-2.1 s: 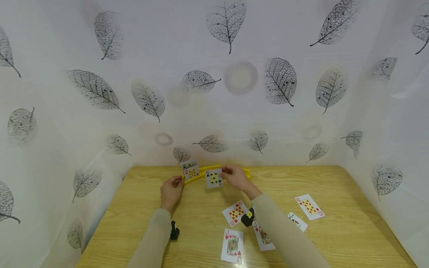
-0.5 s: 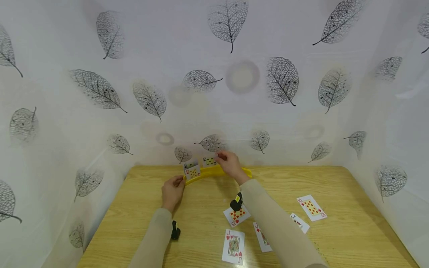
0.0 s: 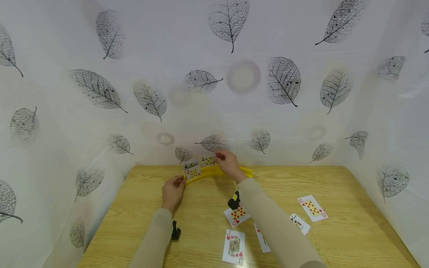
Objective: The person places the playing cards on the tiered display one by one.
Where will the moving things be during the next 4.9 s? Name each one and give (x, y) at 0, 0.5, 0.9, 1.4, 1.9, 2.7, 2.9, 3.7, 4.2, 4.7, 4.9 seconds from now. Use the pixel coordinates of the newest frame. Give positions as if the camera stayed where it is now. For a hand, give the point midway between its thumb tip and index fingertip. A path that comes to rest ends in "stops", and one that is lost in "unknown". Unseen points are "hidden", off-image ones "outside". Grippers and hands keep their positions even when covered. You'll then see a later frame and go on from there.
right hand: (213, 157) (212, 157) (213, 157) (213, 158) (213, 158) (220, 165) (222, 169) (239, 196) (243, 208) stops

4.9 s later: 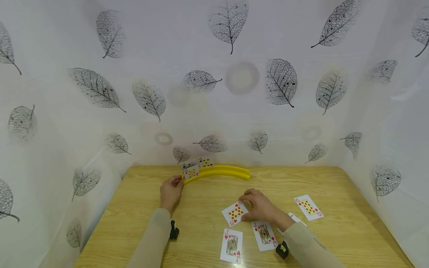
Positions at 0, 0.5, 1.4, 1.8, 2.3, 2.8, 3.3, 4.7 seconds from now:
ten of hearts playing card: (235, 213) (235, 213) (235, 212) (235, 213) (236, 212) (236, 212) (237, 205) (231, 180)
right hand: (240, 210) (240, 210) (241, 211) (240, 211) (241, 211) (241, 206) (242, 203) (233, 181)

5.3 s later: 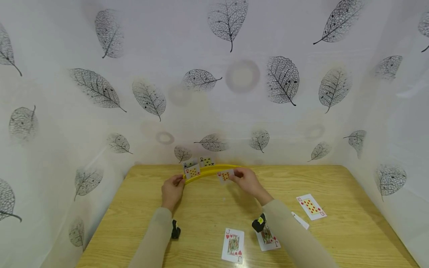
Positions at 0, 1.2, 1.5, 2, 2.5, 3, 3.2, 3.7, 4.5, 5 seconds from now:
ten of hearts playing card: (227, 176) (215, 169) (212, 168) (211, 168) stops
right hand: (229, 177) (220, 170) (218, 170) stops

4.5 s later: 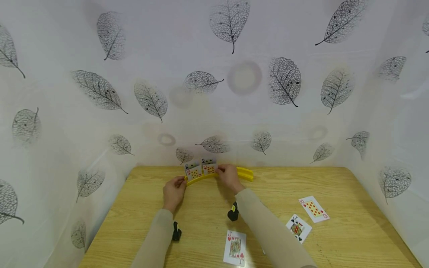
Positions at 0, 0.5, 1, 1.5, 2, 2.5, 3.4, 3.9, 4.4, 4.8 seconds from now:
right hand: (215, 170) (217, 169) (224, 170) (230, 189) (230, 217) (235, 235) (241, 246) stops

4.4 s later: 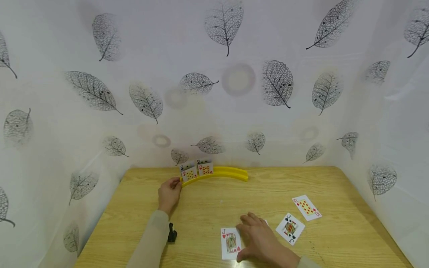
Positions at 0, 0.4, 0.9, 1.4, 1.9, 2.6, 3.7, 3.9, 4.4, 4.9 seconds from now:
jack of hearts playing card: (231, 243) (231, 243) (231, 242) (230, 239) (230, 239) (229, 239) (228, 237) (229, 235) (228, 227) (231, 212)
right hand: (237, 245) (237, 246) (236, 244) (235, 242) (235, 242) (235, 242) (233, 229) (235, 225) (232, 217) (237, 205)

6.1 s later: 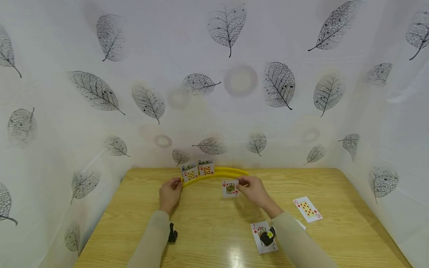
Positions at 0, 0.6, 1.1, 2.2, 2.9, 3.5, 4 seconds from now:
jack of hearts playing card: (231, 188) (228, 177) (227, 169) (223, 161) stops
right hand: (235, 184) (233, 174) (232, 166) (227, 158) stops

